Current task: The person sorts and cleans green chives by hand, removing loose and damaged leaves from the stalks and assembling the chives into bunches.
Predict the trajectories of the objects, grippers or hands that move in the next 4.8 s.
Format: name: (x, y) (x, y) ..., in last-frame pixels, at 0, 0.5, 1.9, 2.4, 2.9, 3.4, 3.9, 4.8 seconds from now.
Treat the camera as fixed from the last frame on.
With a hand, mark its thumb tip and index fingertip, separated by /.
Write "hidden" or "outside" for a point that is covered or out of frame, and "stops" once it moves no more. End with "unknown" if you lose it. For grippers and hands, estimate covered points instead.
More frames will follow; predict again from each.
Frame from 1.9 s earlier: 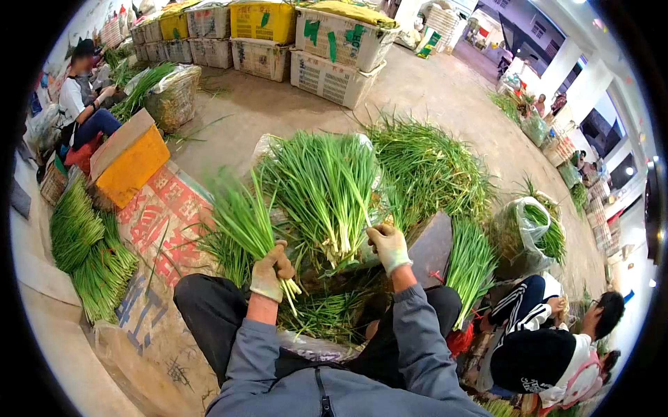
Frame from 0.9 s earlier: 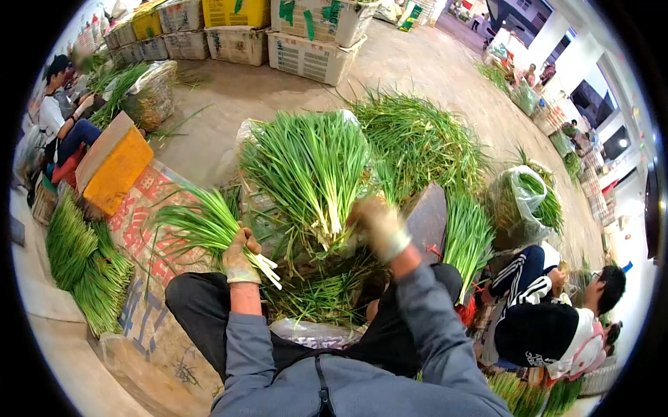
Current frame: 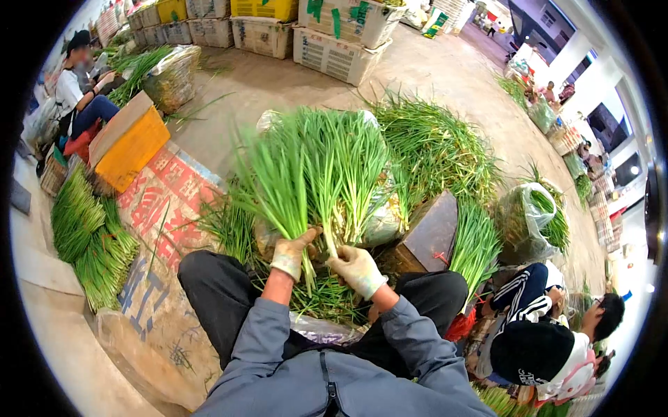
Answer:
thick bunch of green chives: (284, 198) (292, 196) (226, 208) (249, 201) (228, 207) (236, 205) (277, 208) (276, 205)
left hand: (315, 231)/(311, 230) (315, 236)/(315, 234) (260, 221)/(264, 220) (280, 240)/(280, 232) (249, 228)/(252, 221) (269, 224)/(269, 224) (303, 243)/(296, 235) (292, 241)/(291, 235)
right hand: (329, 259)/(331, 260) (322, 248)/(322, 249) (344, 327)/(342, 320) (306, 247)/(303, 241) (311, 273)/(307, 274) (333, 218)/(341, 222) (309, 252)/(309, 257) (298, 263)/(301, 263)

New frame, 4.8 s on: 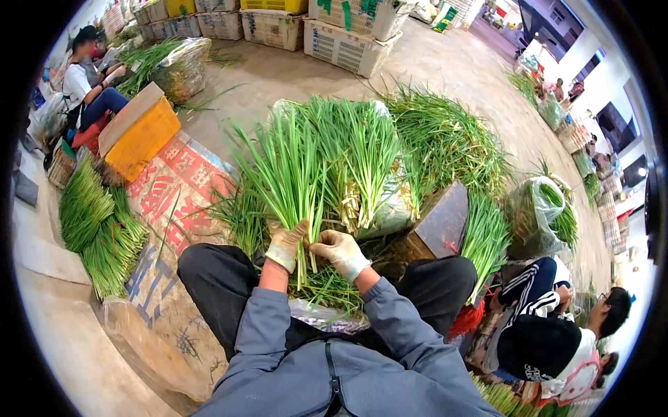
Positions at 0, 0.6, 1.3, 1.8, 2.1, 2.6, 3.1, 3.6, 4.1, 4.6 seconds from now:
thick bunch of green chives: (290, 188) (267, 190) (292, 184) (270, 189) (291, 182) (293, 186) (292, 180) (269, 190) (312, 178) (518, 241)
left hand: (305, 223)/(305, 218) (292, 215)/(292, 209) (322, 221)/(313, 217) (306, 218)/(298, 214) (314, 225)/(302, 217) (319, 221)/(308, 217) (319, 226)/(303, 211) (302, 218)/(289, 211) (324, 228)/(324, 209) (429, 294)/(431, 283)
right hand: (312, 245)/(314, 246) (348, 254)/(354, 253) (326, 249)/(330, 252) (373, 214)/(367, 210) (335, 224)/(337, 222) (319, 240)/(321, 239) (322, 236)/(323, 235) (336, 241)/(336, 246) (338, 262)/(370, 218) (471, 253)/(484, 245)

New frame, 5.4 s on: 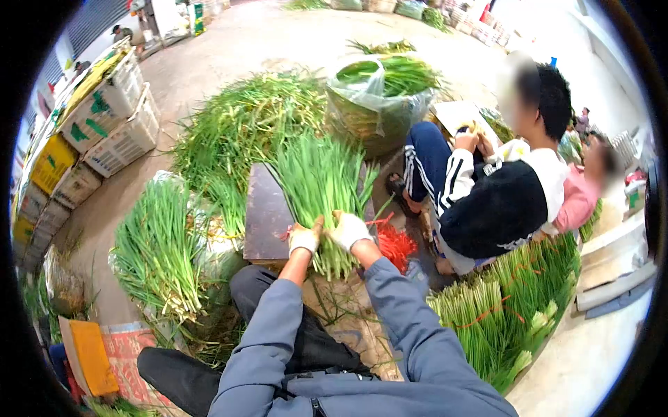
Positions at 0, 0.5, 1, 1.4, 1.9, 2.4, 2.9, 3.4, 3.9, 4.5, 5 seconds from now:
thin bunch of green chives: hidden hidden hidden hidden hidden hidden hidden hidden (171, 275) (171, 296) (195, 284)
left hand: (323, 219)/(291, 225) (336, 222)/(296, 218) (329, 228)/(291, 213) (328, 233)/(290, 216) (328, 237)/(289, 218) (329, 243)/(289, 218) (261, 281)/(250, 250) (207, 416)/(202, 400) (162, 323)/(166, 317) (182, 322)/(191, 323) (208, 348)/(193, 335)
right hand: (329, 229)/(337, 216) (343, 232)/(345, 232) (355, 245)/(358, 236) (323, 293)/(329, 290) (341, 268)/(345, 266) (336, 276)/(340, 275) (322, 304)/(323, 297) (187, 284)/(204, 278) (189, 282)/(188, 277) (194, 315)/(195, 313) (196, 308)/(201, 313)

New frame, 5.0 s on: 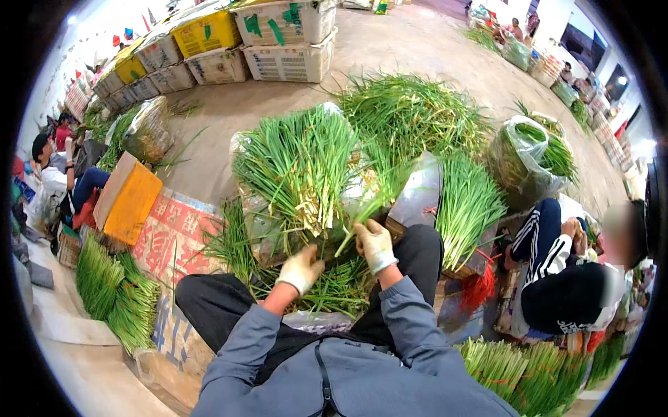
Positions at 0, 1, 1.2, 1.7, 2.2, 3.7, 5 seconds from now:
thin bunch of green chives: (374, 203) (290, 195) (293, 196) (222, 179) (237, 187) (274, 179) (275, 185)
left hand: (323, 265)/(312, 246) (295, 218)/(297, 213) (298, 216)/(301, 212) (232, 199)/(241, 195) (255, 203)/(256, 201) (284, 195)/(289, 198) (286, 201)/(293, 196)
right hand: (356, 223)/(357, 230) (367, 237)/(363, 237) (370, 270)/(372, 268) (330, 258)/(338, 257) (291, 218)/(287, 216) (321, 263)/(324, 256) (302, 253)/(308, 251)

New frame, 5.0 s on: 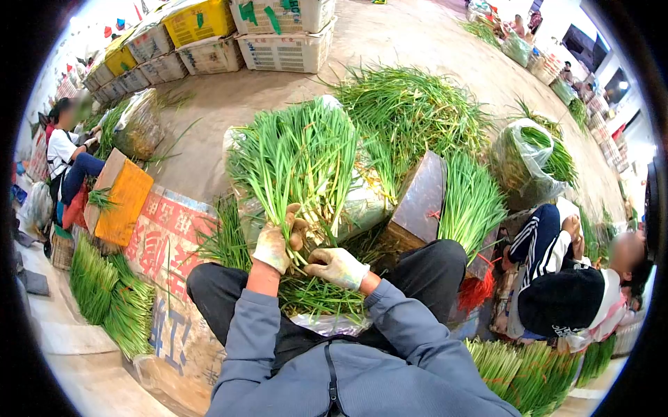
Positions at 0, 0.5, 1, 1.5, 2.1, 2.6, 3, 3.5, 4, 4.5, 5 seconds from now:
thin bunch of green chives: (277, 196) (285, 201) (258, 200) (278, 202) (231, 205) (243, 205) (268, 206) (202, 209) (254, 196) (237, 201) (268, 192)
left hand: (289, 213)/(296, 207) (276, 212)/(309, 221) (276, 214)/(289, 214) (288, 219)/(307, 214) (249, 207)/(262, 207) (266, 214)/(278, 210) (289, 223)/(295, 218) (237, 211)/(237, 205) (275, 214)/(279, 211) (254, 207)/(256, 201) (295, 214)/(294, 211)
right hand: (308, 269)/(313, 266) (330, 212)/(322, 214) (383, 201)/(370, 206) (299, 240)/(299, 231) (338, 247)/(338, 246) (300, 241)/(305, 225) (294, 255)/(295, 249) (334, 267)/(341, 263) (354, 215)/(354, 213) (337, 222)/(347, 221) (335, 225)/(334, 233)

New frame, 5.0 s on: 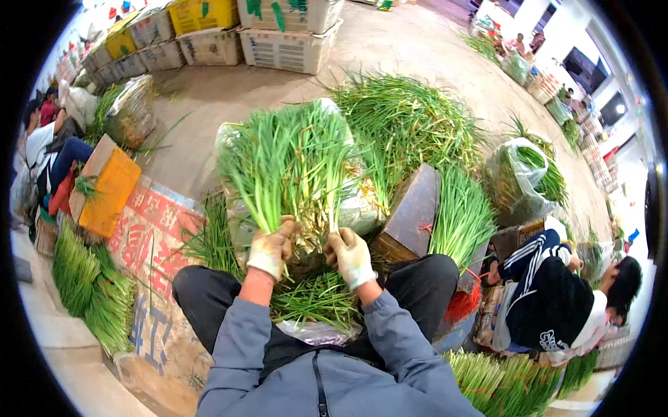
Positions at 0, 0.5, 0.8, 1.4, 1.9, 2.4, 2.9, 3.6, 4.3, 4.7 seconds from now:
thin bunch of green chives: (264, 196) (253, 200) (198, 184) (256, 200) (183, 222) (205, 201) (220, 202) (217, 202) (307, 170) (304, 176)
handful of untrimmed chives: hidden hidden hidden hidden (295, 196) (282, 129) (314, 182) (299, 170) hidden hidden
left hand: (291, 222)/(290, 218) (269, 219)/(271, 218) (214, 222)/(229, 213) (262, 242)/(271, 232) (212, 233)/(212, 229) (231, 219)/(230, 217) (246, 218)/(244, 218) (245, 222)/(242, 222) (320, 214)/(308, 204) (311, 207)/(305, 206)
right hand: (332, 236)/(330, 243) (325, 325)/(325, 322) (304, 260)/(310, 257) (253, 261)/(250, 246) (300, 254)/(310, 231) (296, 157)/(312, 136) (320, 207)/(324, 205) (300, 211)/(302, 204) (312, 266)/(304, 262) (323, 261)/(325, 252)

